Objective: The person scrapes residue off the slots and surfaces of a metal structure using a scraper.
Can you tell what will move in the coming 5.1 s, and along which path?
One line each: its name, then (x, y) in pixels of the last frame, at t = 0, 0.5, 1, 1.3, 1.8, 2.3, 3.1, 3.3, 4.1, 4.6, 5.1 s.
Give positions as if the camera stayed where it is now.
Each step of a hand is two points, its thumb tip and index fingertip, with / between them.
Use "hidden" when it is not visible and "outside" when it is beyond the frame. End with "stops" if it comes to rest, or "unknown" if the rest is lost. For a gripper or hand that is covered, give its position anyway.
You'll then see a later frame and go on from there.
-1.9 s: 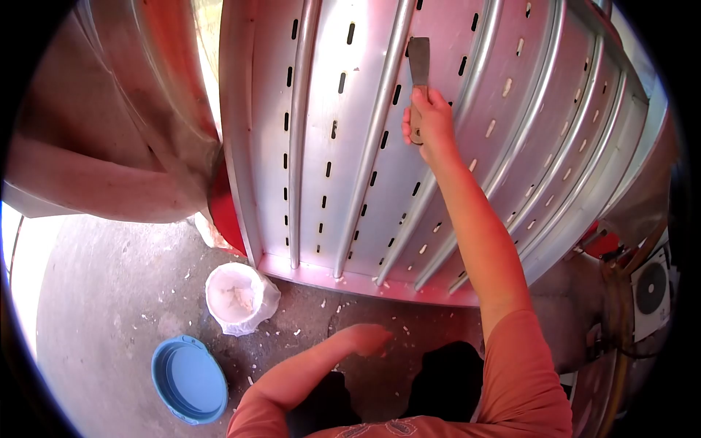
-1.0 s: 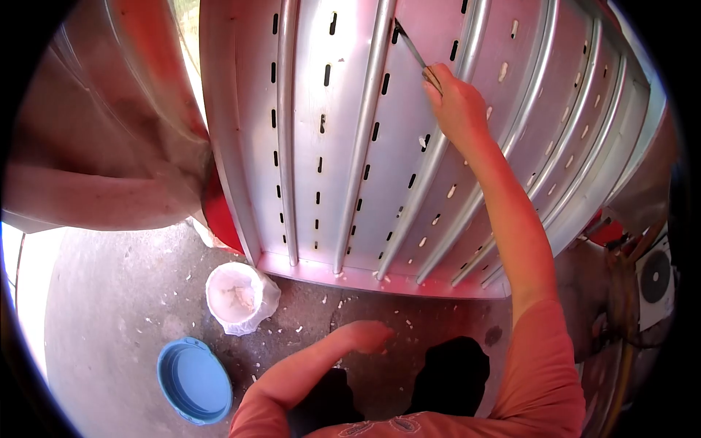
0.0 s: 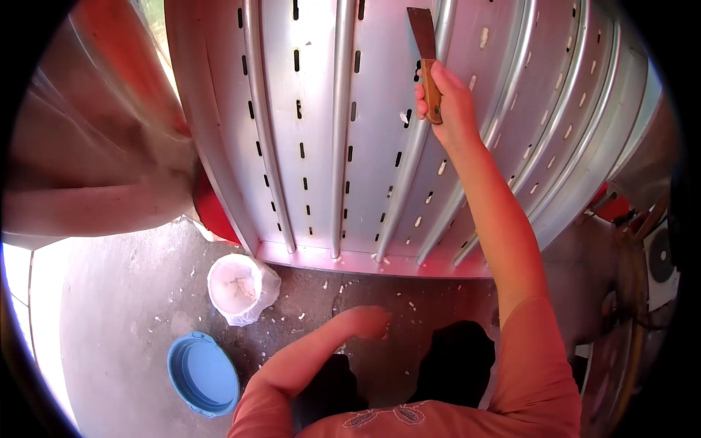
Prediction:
metal scraper with wooden handle: (427, 62) (407, 168) (385, 256) (385, 237) (393, 251) (412, 254) (423, 239) (422, 232) (431, 221) (455, 187) (449, 187)
right hand: (439, 63)/(423, 74) (411, 169)/(399, 178) (389, 258)/(383, 270) (393, 235)/(380, 250) (401, 253)/(392, 264) (415, 255)/(406, 264) (426, 239)/(417, 249) (426, 234)/(416, 245) (437, 217)/(424, 228) (460, 188)/(446, 198) (449, 191)/(440, 195)

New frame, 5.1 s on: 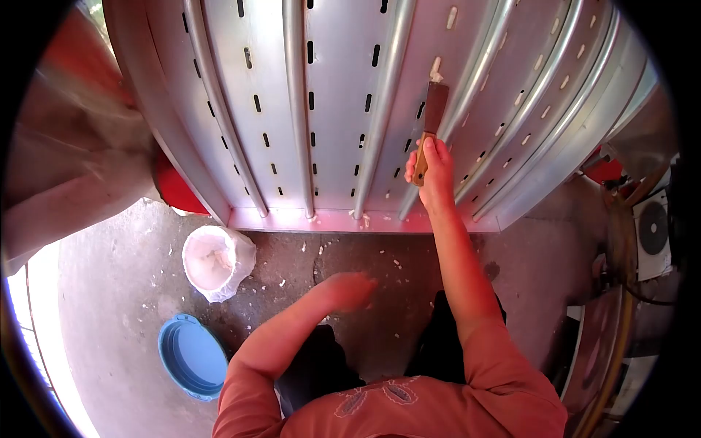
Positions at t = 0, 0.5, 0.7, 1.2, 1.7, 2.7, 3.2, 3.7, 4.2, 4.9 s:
metal scraper with wooden handle: (429, 132) (436, 121) (433, 129) (462, 64) (449, 82) (455, 62) (498, 53) (481, 17) (476, 39) (493, 12)
right hand: (430, 138)/(419, 143) (436, 123)/(427, 132) (435, 127)/(424, 132) (456, 79)/(442, 84) (453, 84)/(439, 91) (458, 64)/(445, 70) (488, 62)/(487, 61) (490, 20)/(471, 23) (477, 41)/(465, 47) (490, 19)/(492, 18)

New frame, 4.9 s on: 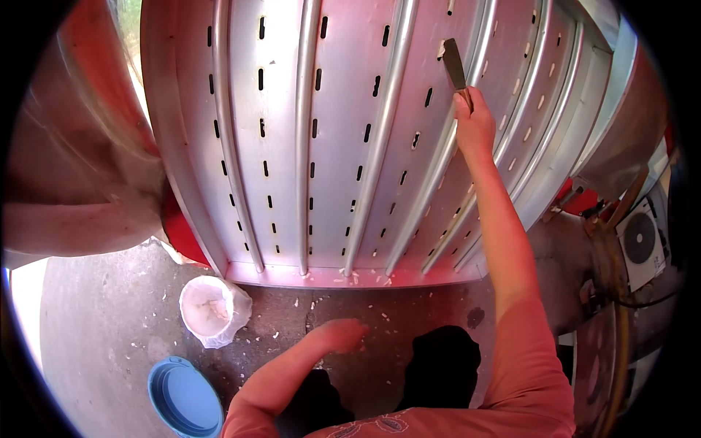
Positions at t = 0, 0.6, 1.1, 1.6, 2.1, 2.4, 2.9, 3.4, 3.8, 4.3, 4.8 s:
metal scraper with wooden handle: (461, 89) (442, 97) (451, 58) (452, 39) (458, 70) outside outside (464, 4) (462, 13) (482, 4) outside
right hand: (458, 96)/(460, 94) (451, 98)/(433, 103) (457, 58)/(442, 66) (457, 39)/(448, 49) (465, 64)/(453, 72) outside outside (468, 1)/(458, 10) (467, 11)/(458, 20) (471, 6)/(479, 12) outside

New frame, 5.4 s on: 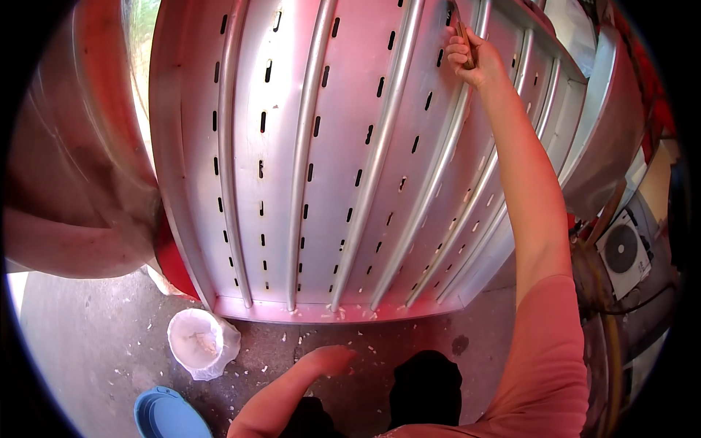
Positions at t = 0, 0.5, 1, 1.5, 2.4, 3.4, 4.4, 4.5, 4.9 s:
metal scraper with wooden handle: (461, 28) (402, 224) (385, 278) (400, 233) (399, 214) (365, 286) (392, 242) (394, 242) (415, 222)
right hand: (466, 29)/(450, 29) (403, 226)/(393, 232) (386, 281)/(381, 289) (407, 234)/(394, 247) (402, 211)/(394, 219) (370, 286)/(366, 299) (392, 247)/(385, 251) (392, 243)/(387, 248) (409, 229)/(409, 232)

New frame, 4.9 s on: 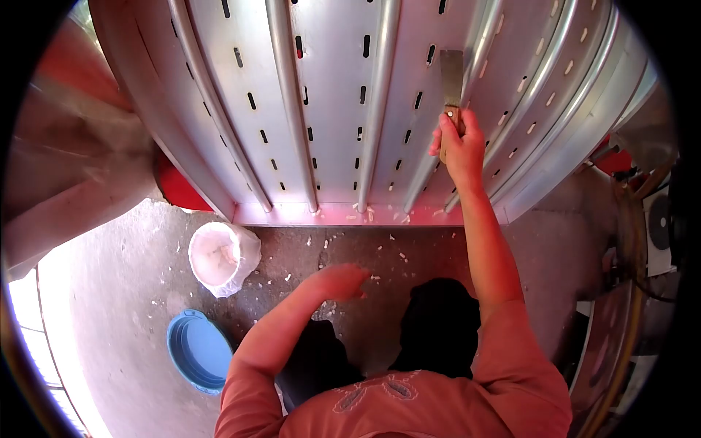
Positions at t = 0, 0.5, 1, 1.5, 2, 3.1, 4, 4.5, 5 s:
metal scraper with wooden handle: (451, 105) (455, 106) (430, 135) (448, 121) (419, 157) (420, 189) (403, 186) (400, 187) (397, 211)
right hand: (442, 114)/(443, 118) (451, 120)/(458, 121) (433, 145)/(440, 133) (442, 128)/(441, 131) (408, 161)/(407, 165) (435, 197)/(434, 196) (419, 191)/(419, 190) (418, 189)/(417, 190) (409, 209)/(409, 209)

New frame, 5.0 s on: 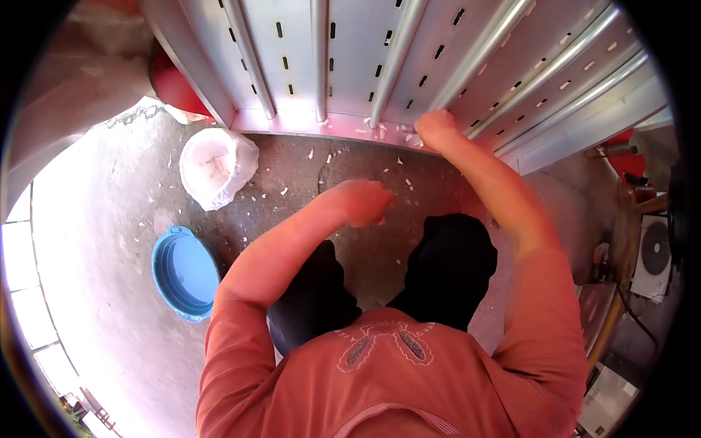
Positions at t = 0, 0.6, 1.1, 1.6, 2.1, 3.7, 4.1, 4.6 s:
metal scraper with wooden handle: (414, 130) (457, 148) (447, 137) (478, 121) (467, 115) (496, 86) (498, 76) (500, 89)
left hand: (379, 225)/(385, 204) (376, 217)/(386, 196) (365, 216)/(367, 195) (367, 205)/(367, 187) (369, 207)/(369, 187) stops
right hand: (428, 130)/(427, 131) (459, 160)/(454, 161) (448, 143)/(441, 147) (479, 126)/(471, 129) (468, 117)/(460, 123) (492, 92)/(486, 94) (494, 81)/(487, 84) (504, 89)/(492, 92)

